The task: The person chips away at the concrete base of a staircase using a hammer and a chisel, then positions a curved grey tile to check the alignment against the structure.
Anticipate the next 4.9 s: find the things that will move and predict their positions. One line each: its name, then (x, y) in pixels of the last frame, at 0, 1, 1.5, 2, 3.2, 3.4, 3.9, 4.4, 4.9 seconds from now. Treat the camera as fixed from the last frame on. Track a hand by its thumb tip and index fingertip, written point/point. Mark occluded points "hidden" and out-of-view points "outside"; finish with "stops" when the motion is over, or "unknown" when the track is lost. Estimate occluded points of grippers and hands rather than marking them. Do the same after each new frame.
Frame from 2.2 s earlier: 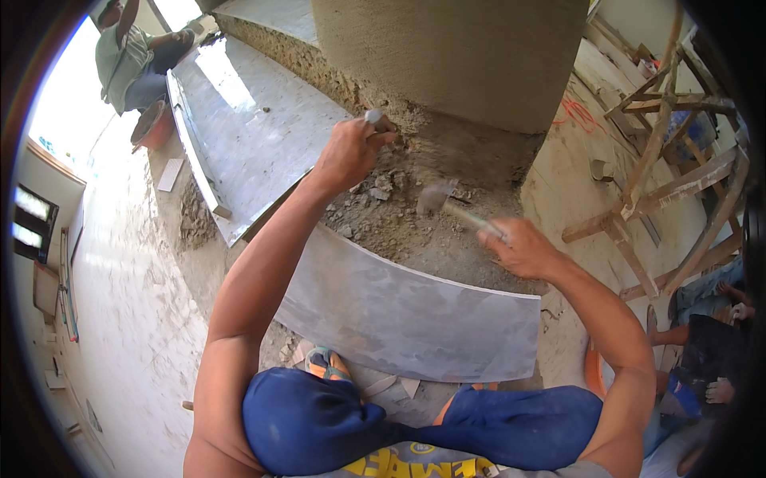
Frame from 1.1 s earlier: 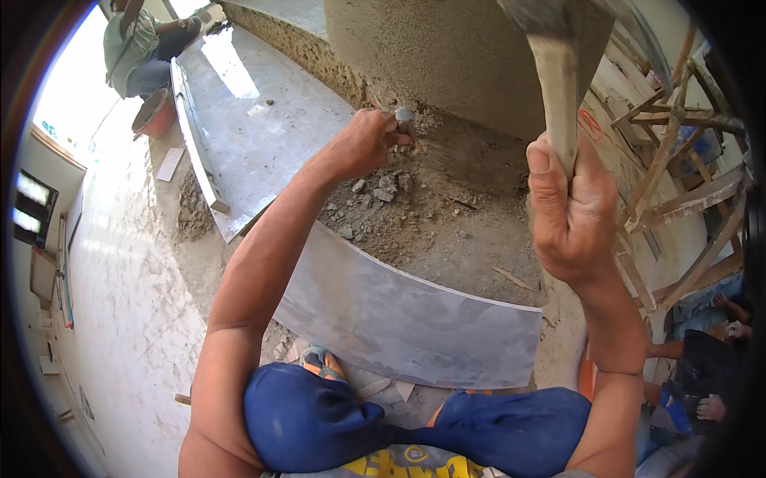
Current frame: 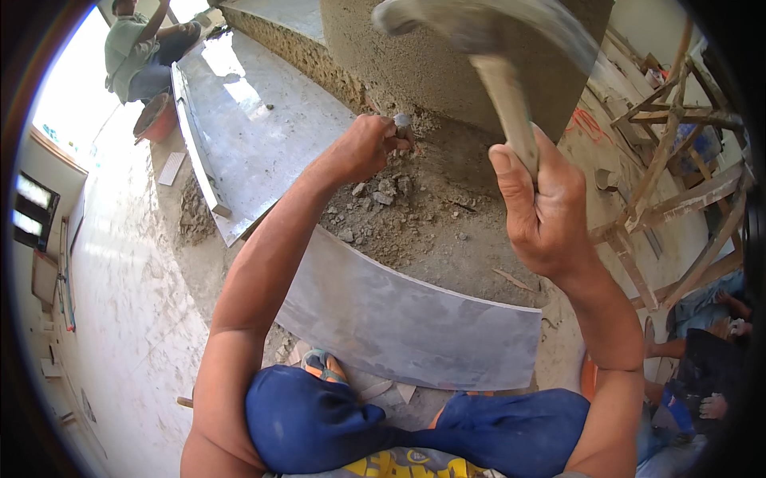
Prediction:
claw hammer with wooden handle: (500, 81) (457, 133) (469, 208) (469, 123) (422, 140) (409, 125) (409, 130) (433, 122) (521, 170)
steel chisel: (402, 127) (396, 128) (341, 110) (360, 122) (367, 128) (372, 125) (372, 127) (376, 117) (350, 138)
left hand: (398, 143)/(402, 144) (399, 139)/(400, 137) (360, 116)/(365, 122) (376, 128)/(382, 127) (380, 132)/(388, 128) (381, 135)/(391, 129) (385, 132)/(392, 128) (385, 127)/(390, 127) (365, 140)/(372, 138)
right hand: (481, 157)/(498, 173) (476, 179)/(493, 195) (490, 234)/(503, 238) (499, 191)/(517, 196) (448, 178)/(476, 173) (457, 177)/(481, 170) (456, 174)/(481, 171) (459, 173)/(485, 177) (510, 204)/(516, 203)

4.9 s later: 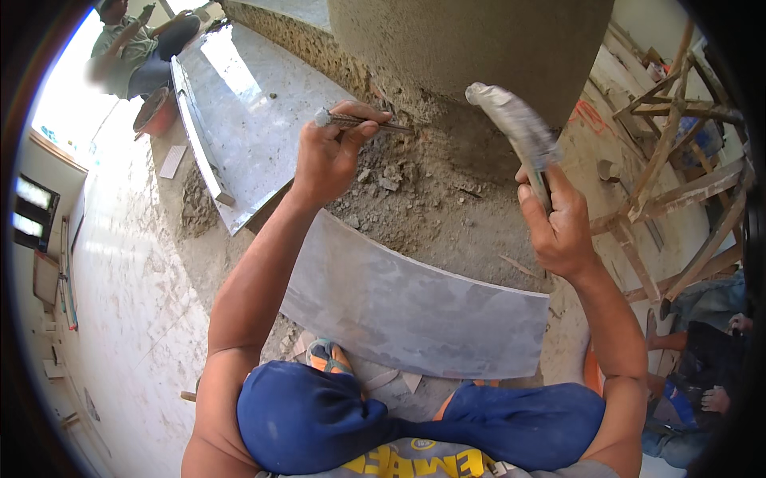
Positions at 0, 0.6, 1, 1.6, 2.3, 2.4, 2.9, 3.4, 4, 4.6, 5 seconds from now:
claw hammer with wooden handle: (529, 153) (426, 278) (427, 252) (422, 255) (501, 200) (504, 200) (461, 245) (475, 255) (482, 238) (491, 269) (480, 235)
steel chisel: (357, 122) (394, 167) (397, 166) (398, 164) (343, 113) (354, 128) (416, 160) (419, 160) stops
left hand: (372, 124)/(378, 122) (404, 175)/(409, 164) (401, 181)/(413, 167) (401, 175)/(416, 161) (364, 121)/(370, 116) (370, 133)/(378, 127) (408, 178)/(422, 169) (413, 175)/(426, 167) (420, 173)/(431, 165) (405, 170)/(424, 164) (405, 172)/(427, 164)
right hand: (518, 187)/(524, 186) (472, 265)/(478, 253) (475, 245)/(483, 243) (462, 258)/(478, 255) (497, 229)/(514, 227) (500, 227)/(519, 226) (481, 242)/(505, 238) (484, 241)/(513, 243) (490, 233)/(520, 236) (485, 239)/(514, 240) (488, 228)/(513, 231)

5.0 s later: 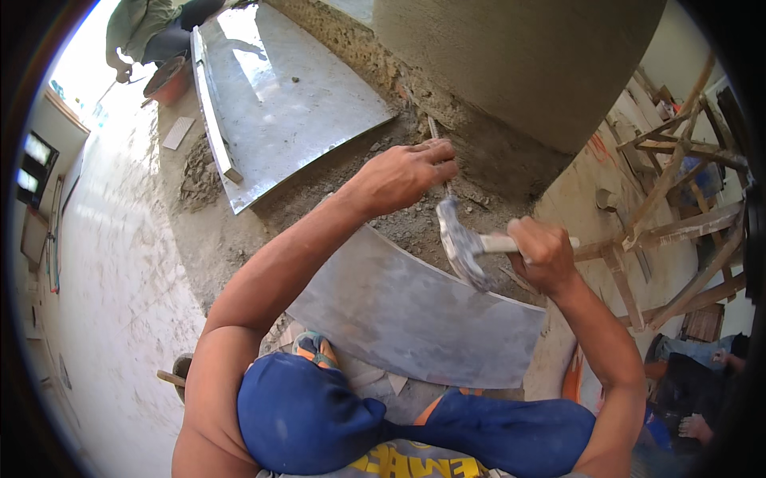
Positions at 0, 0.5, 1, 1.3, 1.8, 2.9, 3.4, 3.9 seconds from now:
claw hammer with wooden handle: (490, 244) (493, 259) (495, 241) (496, 241) (492, 241) (481, 239) (482, 240) (491, 240)
steel chisel: (442, 159) (398, 124) (372, 90) (365, 81) (364, 83) (388, 127) (377, 141) (360, 138)
left hand: (423, 173)/(446, 168) (407, 129)/(417, 125) (383, 85)/(389, 94) (372, 73)/(374, 83) (376, 75)/(376, 91) (415, 114)/(405, 113) (397, 114)/(390, 113) (386, 101)/(385, 107)
right hand: (498, 238)/(522, 244) (502, 255)/(515, 253) (505, 249)/(513, 249) (502, 251)/(510, 255) (499, 253)/(507, 259) stops

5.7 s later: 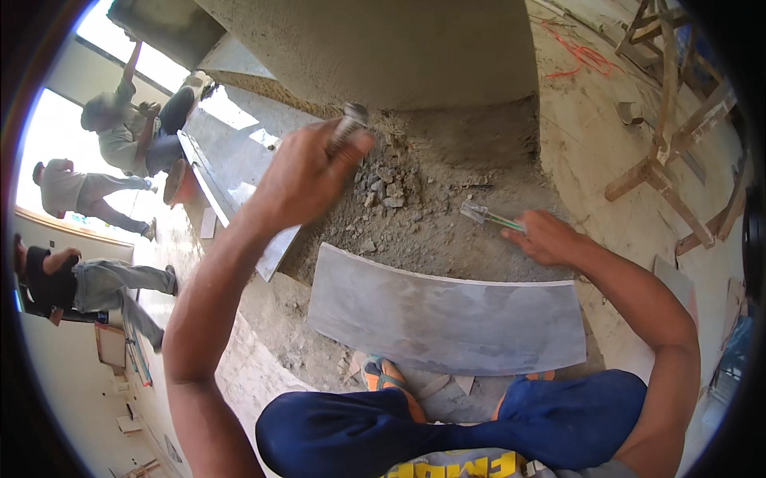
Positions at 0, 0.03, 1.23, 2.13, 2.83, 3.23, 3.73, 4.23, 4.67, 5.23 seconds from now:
claw hammer with wooden handle: (494, 219) (497, 218) (679, 255) (656, 358) (680, 282) (649, 233) (717, 270) (715, 284) (656, 197) (724, 269)
steel chisel: (343, 134) (363, 133) (546, 188) (544, 184) (542, 165) (546, 157) (548, 152) (549, 147) (546, 141) (543, 139)
left hand: (360, 148)/(352, 151) (377, 147)/(365, 149) (563, 216)/(568, 201) (566, 204)/(560, 196) (569, 176)/(558, 172) (577, 172)/(563, 169) (574, 166)/(563, 159) (577, 161)/(569, 154) (572, 154)/(565, 145) (570, 154)/(561, 144)
right hand: (508, 234)/(527, 240) (509, 233)/(528, 240) (658, 273)/(658, 278) (622, 322)/(641, 293) (633, 267)/(640, 265) (642, 266)/(645, 269) (670, 271)/(662, 281) (673, 259)/(664, 265) (651, 230)/(653, 245) (685, 260)/(682, 278)

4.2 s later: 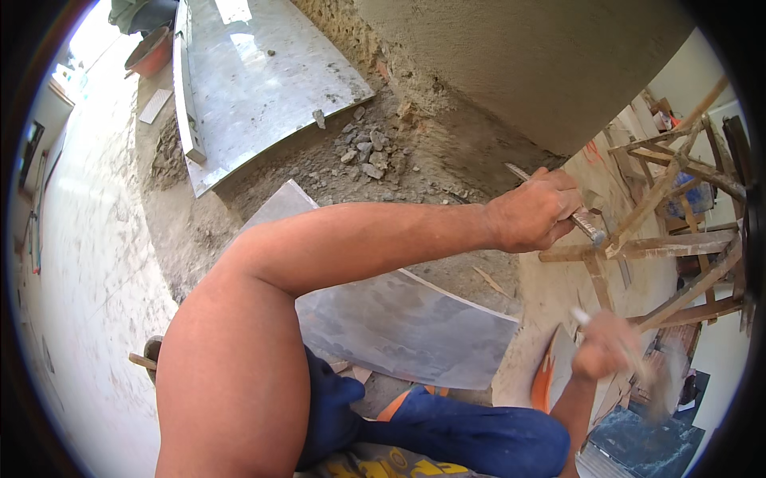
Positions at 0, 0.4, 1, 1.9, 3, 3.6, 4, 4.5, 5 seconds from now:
claw hammer with wooden handle: (640, 364) (615, 284) (653, 357) (610, 268) (616, 369) (612, 337) (632, 366) (608, 290) (641, 342)
steel chisel: (555, 203) (556, 197) (553, 194) (547, 186) (529, 223) (537, 207) (538, 204) (542, 200) (544, 198)
left hand: (571, 227)/(569, 218) (570, 219)/(570, 210) (568, 218)/(566, 207) (561, 209)/(559, 198) (550, 253)/(539, 242) (564, 233)/(552, 227) (568, 227)/(554, 217) (572, 222)/(559, 212) (568, 221)/(559, 208)
right hand: (615, 335)/(601, 336) (603, 307)/(596, 318) (626, 339)/(615, 351) (588, 288)/(585, 300) (602, 364)/(590, 355) (583, 337)/(587, 331) (608, 357)/(595, 348) (595, 316)/(592, 317) (607, 340)/(598, 336)

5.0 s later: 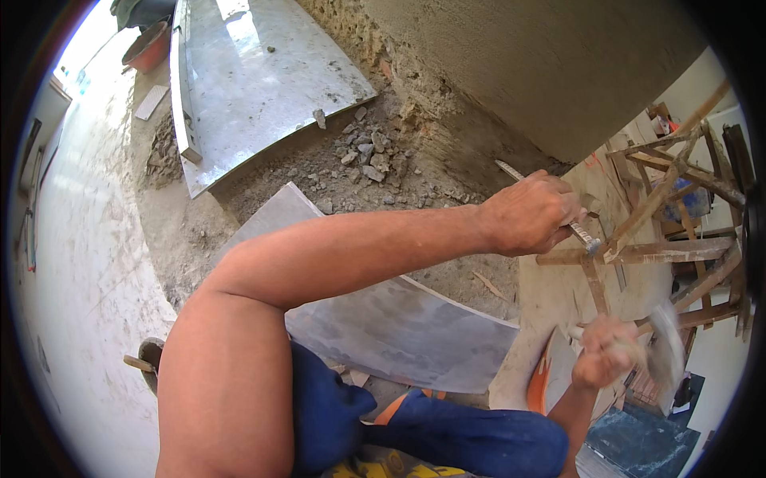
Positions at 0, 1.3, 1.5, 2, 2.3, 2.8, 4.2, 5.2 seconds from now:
claw hammer with wooden handle: (640, 350) (616, 286) (646, 374) (653, 321) (632, 302) (609, 325) (614, 341) (597, 308)
steel chisel: (548, 206) (549, 195) (548, 196) (549, 186) (535, 200) (541, 220) (534, 210) (536, 205)
left hand: (571, 229)/(563, 216) (565, 225)/(569, 213) (563, 222)/(568, 211) (568, 200)/(569, 195) (563, 191)/(543, 210) (573, 236)/(549, 243) (554, 228)/(549, 232) (549, 224)/(556, 221)
right hand: (607, 348)/(597, 344) (592, 304)/(582, 317) (636, 359)/(616, 345) (645, 321)/(621, 315) (615, 309)/(601, 296) (588, 339)/(578, 327) (595, 343)/(575, 337) (571, 317)/(558, 320)

